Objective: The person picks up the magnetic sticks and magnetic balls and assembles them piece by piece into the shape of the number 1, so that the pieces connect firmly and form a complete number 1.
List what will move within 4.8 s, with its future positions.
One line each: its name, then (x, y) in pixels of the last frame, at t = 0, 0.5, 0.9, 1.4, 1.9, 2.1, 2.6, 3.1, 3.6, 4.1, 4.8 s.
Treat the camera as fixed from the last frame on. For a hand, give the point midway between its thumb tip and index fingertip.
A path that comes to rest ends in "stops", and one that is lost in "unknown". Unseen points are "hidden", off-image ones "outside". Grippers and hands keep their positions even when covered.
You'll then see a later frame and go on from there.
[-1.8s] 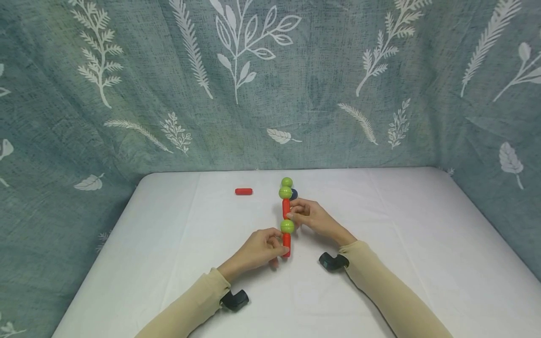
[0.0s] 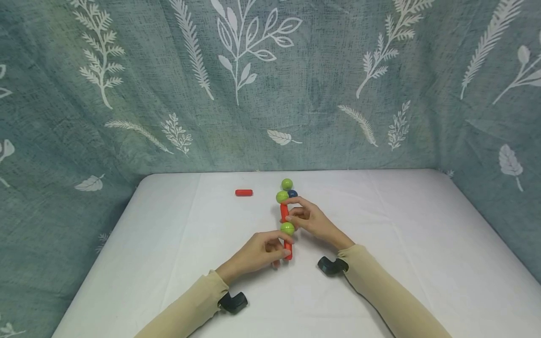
right hand: (291, 209) (290, 212) (290, 215) (290, 217) (288, 219) stops

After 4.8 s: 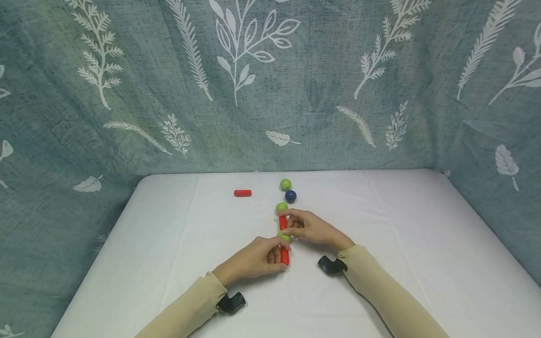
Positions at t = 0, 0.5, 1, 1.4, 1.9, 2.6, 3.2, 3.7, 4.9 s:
left hand: (293, 257) (294, 257) (293, 253) (289, 227) (279, 206) (278, 193) (282, 185) (287, 182) (293, 186)

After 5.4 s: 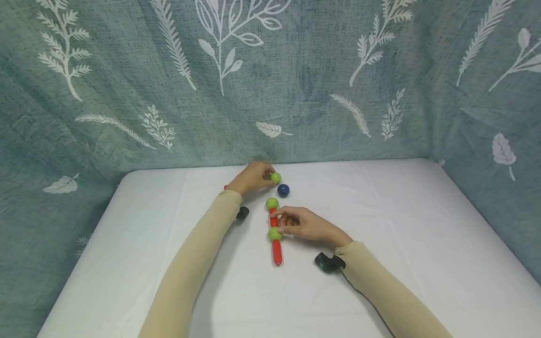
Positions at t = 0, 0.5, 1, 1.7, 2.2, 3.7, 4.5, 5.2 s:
green magnetic ball: (276, 177) (266, 178) (258, 190) (249, 217) (250, 224) (263, 270) (272, 274) (276, 274)
left hand: (282, 178) (272, 179) (264, 190) (256, 218) (257, 225) (269, 267) (277, 272) (280, 273)

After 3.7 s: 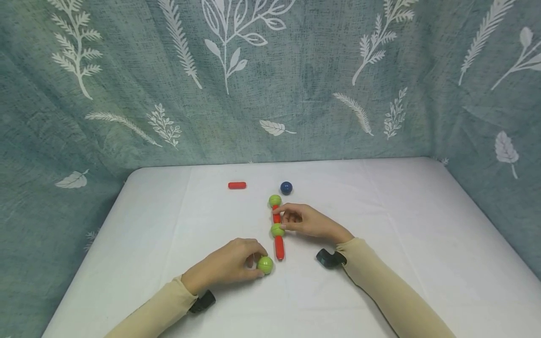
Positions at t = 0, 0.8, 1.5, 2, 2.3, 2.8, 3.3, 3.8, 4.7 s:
green magnetic ball: (265, 265) (275, 268) stops
left hand: (272, 262) (280, 267) stops

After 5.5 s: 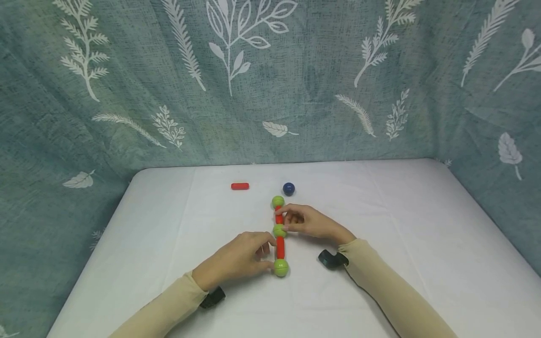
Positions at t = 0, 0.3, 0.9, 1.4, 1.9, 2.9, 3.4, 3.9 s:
left hand: (281, 254) (278, 241) (264, 212) (254, 200) (247, 190) (238, 186) stops

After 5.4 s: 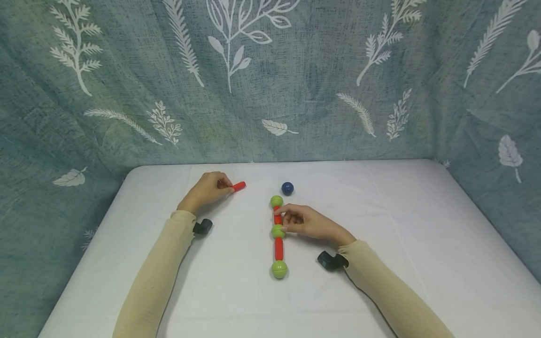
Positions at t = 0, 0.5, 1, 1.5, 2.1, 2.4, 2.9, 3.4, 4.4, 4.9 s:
red magnetic stick: (238, 187) (240, 190) (240, 192) (240, 198) (241, 205) (241, 208) (241, 223) (243, 232) (247, 247) (248, 250)
left hand: (240, 188) (242, 190) (244, 192) (244, 200) (245, 206) (245, 210) (245, 222) (252, 231) (257, 246) (259, 249)

